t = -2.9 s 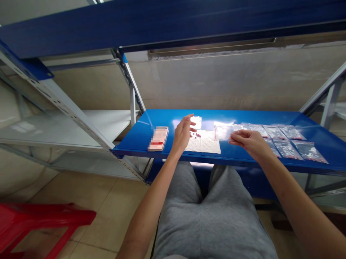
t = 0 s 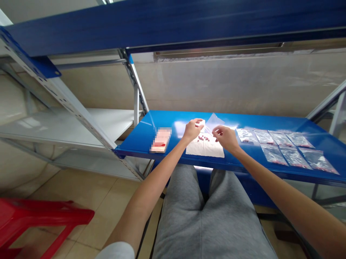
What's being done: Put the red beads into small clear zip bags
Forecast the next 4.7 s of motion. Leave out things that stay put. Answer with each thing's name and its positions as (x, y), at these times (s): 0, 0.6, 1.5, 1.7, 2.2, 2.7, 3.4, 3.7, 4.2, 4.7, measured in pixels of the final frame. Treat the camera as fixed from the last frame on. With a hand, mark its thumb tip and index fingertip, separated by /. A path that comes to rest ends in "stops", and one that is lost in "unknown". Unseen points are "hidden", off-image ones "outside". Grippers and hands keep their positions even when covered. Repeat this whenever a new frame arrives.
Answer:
small clear zip bag: (214, 124) (217, 126) (199, 123) (199, 123) (201, 124) stops
small clear zip bag: (247, 135) (247, 135) (247, 135) (247, 135) (247, 134) (245, 138) (240, 149) (234, 159) (230, 161) (221, 185)
left hand: (202, 126)/(203, 121) (206, 128)/(208, 126) (195, 123)/(195, 118) (194, 122)/(195, 119) (225, 121)/(230, 131) (236, 134)/(241, 131) (238, 148)/(237, 148) (233, 162)/(232, 163) (233, 166)/(227, 165) (225, 189)/(220, 191)
right hand: (213, 132)/(213, 134) (221, 126)/(224, 123) (203, 124)/(201, 123) (202, 124)/(200, 122) (244, 129)/(248, 126) (241, 141)/(240, 133) (234, 148)/(235, 151) (229, 157)/(228, 160) (226, 162)/(221, 163) (220, 185)/(215, 190)

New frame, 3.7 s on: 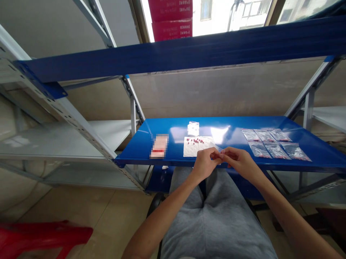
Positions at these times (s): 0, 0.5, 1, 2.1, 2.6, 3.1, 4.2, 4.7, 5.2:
small clear zip bag: (221, 155) (218, 157) (212, 177) (211, 157) (214, 152) (212, 149) (219, 136) (207, 131) (205, 131)
left hand: (223, 159)/(222, 160) (224, 162)/(219, 162) (218, 183)/(214, 186) (203, 151)/(206, 154) (210, 153)/(218, 151) (209, 149)/(207, 146) (196, 138)/(199, 136) (201, 134)/(205, 128) (198, 136)/(203, 134)
right hand: (219, 155)/(220, 158) (217, 159)/(214, 161) (214, 180)/(210, 185) (216, 155)/(216, 161) (215, 151)/(218, 159) (217, 149)/(212, 146) (221, 136)/(224, 135) (211, 130)/(208, 130) (209, 131)/(206, 132)

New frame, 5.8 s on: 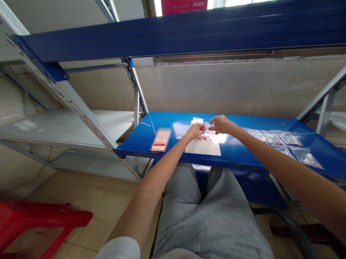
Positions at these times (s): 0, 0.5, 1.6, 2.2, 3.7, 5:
small clear zip bag: (268, 152) (268, 152) (268, 152) (268, 152) (268, 152) (254, 152)
left hand: (202, 132)/(206, 132) (202, 132)/(207, 131) (203, 132)/(207, 132) (204, 128)/(207, 125) (207, 127)/(212, 125) (245, 147)/(245, 144)
right hand: (209, 129)/(210, 127) (214, 127)/(216, 129) (211, 131)/(214, 131) (216, 126)/(214, 125) (209, 130)/(208, 128) (251, 157)/(247, 151)

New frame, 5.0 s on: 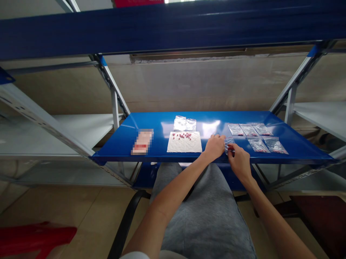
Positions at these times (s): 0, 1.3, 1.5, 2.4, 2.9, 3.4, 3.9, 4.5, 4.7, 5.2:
small clear zip bag: (229, 147) (199, 144) (202, 147) (201, 149) (203, 149) (204, 150) (202, 151) (198, 146) stops
left hand: (224, 142)/(225, 139) (203, 146)/(207, 142) (205, 146)/(210, 143) (202, 150)/(206, 149) (200, 148)/(205, 151) (199, 148)/(207, 147) (199, 149)/(204, 147) (196, 143)/(202, 140) (196, 145)/(200, 139) (195, 147)/(197, 137)
right hand: (229, 151)/(226, 146) (199, 143)/(203, 146) (203, 146)/(206, 148) (202, 149)/(205, 152) (200, 147)/(206, 153) (207, 151)/(209, 155) (208, 152)/(212, 158) (209, 144)/(209, 143) (204, 148)/(203, 146) (207, 145)/(206, 146)

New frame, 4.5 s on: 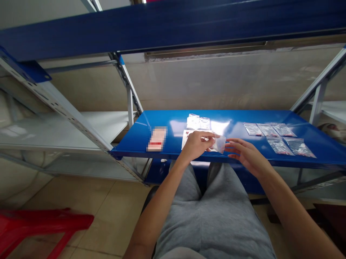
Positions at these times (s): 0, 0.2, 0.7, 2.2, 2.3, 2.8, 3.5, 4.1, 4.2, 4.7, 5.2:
small clear zip bag: (218, 144) (217, 144) (217, 143) (218, 130) (218, 128) (215, 128) (208, 125) stops
left hand: (215, 141)/(220, 138) (215, 142)/(219, 137) (214, 145)/(215, 135) (202, 124)/(205, 120) (205, 125)/(209, 120) (207, 127)/(212, 121) (207, 131)/(211, 117) (211, 135)/(211, 120) (211, 135)/(211, 120) (211, 134)/(210, 122) (211, 135)/(209, 122)
right hand: (228, 142)/(227, 141) (223, 147)/(220, 145) (227, 143)/(223, 145) (221, 133)/(226, 132) (218, 132)/(224, 131) (220, 131)/(220, 131) (212, 129)/(212, 129) (207, 130)/(209, 130) (205, 129)/(210, 129) (206, 124)/(210, 128) (209, 122)/(210, 125)

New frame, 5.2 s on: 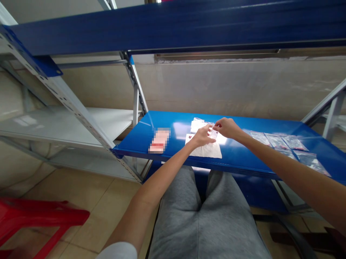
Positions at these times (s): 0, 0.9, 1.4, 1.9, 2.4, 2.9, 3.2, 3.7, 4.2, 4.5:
small clear zip bag: (213, 132) (212, 130) (217, 128) (222, 124) (208, 125) (207, 125) (209, 127) stops
small clear zip bag: (260, 139) (260, 139) (260, 139) (260, 139) (260, 139) (260, 139) (260, 139) (254, 137) (241, 150) (224, 153)
left hand: (216, 141)/(214, 128) (215, 140)/(212, 125) (214, 136)/(218, 123) (216, 120)/(222, 115) (207, 119)/(210, 115) (204, 119)/(209, 116) (208, 115)/(211, 113) (248, 133)/(249, 129) (236, 151)/(237, 144) (229, 161)/(226, 152)
right hand: (214, 127)/(215, 131) (220, 126)/(220, 135) (229, 119)/(224, 127) (222, 126)/(225, 118) (212, 127)/(210, 127) (211, 130)/(209, 129) (223, 131)/(221, 130) (251, 145)/(249, 144) (244, 146)/(242, 152) (223, 151)/(226, 158)

